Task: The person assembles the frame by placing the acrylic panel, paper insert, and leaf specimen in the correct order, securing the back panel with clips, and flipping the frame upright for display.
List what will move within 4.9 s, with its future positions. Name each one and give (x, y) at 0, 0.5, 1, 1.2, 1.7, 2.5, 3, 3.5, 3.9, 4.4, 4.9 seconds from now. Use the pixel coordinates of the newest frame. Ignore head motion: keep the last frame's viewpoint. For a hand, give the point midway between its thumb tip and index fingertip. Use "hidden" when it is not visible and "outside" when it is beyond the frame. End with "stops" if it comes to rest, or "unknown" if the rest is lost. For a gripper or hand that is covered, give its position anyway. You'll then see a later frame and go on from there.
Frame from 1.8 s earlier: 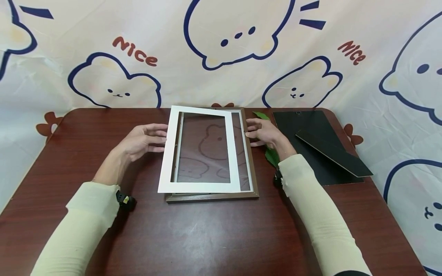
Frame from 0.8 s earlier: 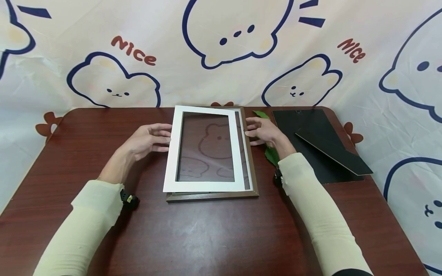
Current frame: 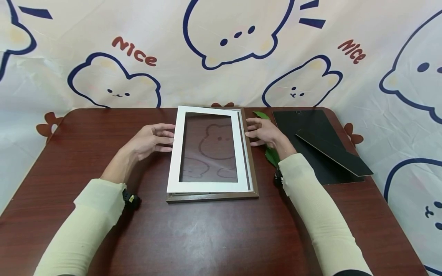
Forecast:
right hand: (242, 126) (242, 126) (242, 126) (242, 126) (241, 126) (242, 126) (242, 126) (241, 126) (243, 126) (251, 119) (260, 119)

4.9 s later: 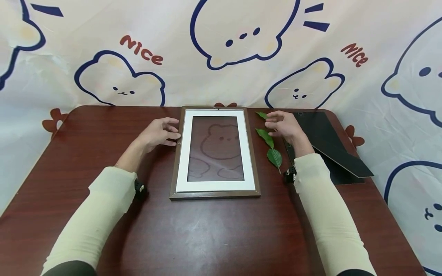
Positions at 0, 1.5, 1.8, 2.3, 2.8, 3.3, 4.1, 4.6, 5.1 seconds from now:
slender light green leaf: (263, 116) (266, 119) (266, 119) (265, 118) (265, 115) (257, 111) (239, 108) (227, 107) (221, 110)
right hand: (262, 119) (268, 128) (268, 129) (268, 130) (268, 126) (261, 123) (245, 121) (236, 120) (231, 120)

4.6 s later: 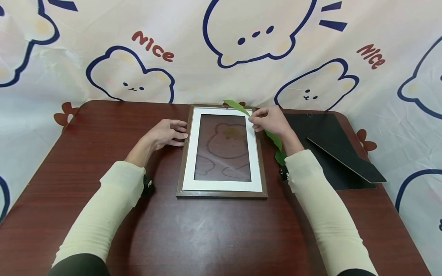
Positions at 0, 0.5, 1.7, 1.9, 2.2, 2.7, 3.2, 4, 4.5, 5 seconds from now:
slender light green leaf: (236, 106) (230, 109) (216, 122) stops
right hand: (245, 120) (240, 120) (225, 127) (225, 128) (223, 129) (225, 131) (225, 132) (227, 130) (230, 127) (240, 122)

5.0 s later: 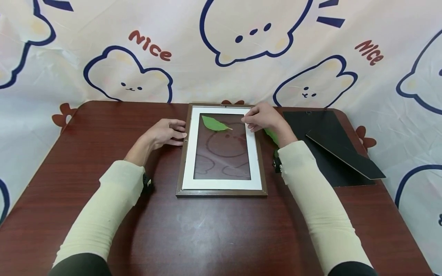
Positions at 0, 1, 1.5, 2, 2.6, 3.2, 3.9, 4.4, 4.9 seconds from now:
right hand: (238, 121) (258, 123) (262, 125) (264, 128) (265, 132) (265, 134) (269, 129) (270, 125) (270, 121)

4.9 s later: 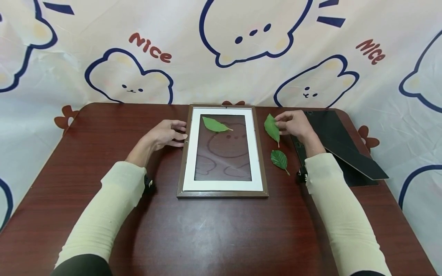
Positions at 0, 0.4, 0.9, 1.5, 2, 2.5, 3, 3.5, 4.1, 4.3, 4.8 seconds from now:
light green pointed leaf: (272, 128) (269, 125) (263, 121) (255, 121) (248, 124) (243, 125) (240, 127) (239, 129) stops
right hand: (271, 122) (270, 119) (264, 115) (256, 116) (249, 119) (245, 122) (242, 123) (240, 125) stops

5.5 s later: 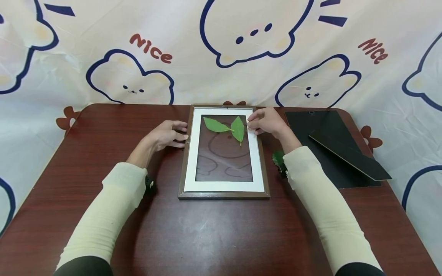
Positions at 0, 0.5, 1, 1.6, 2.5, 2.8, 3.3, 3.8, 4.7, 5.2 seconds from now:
dark green oval leaf: (278, 159) (278, 159) (278, 159) (278, 159) (281, 161) (281, 161) (281, 160) (279, 155) (272, 145) (264, 141)
right hand: (244, 123) (254, 122) (262, 126) (272, 135) (269, 154) (269, 155) (271, 151) (271, 146) (270, 138) (262, 134)

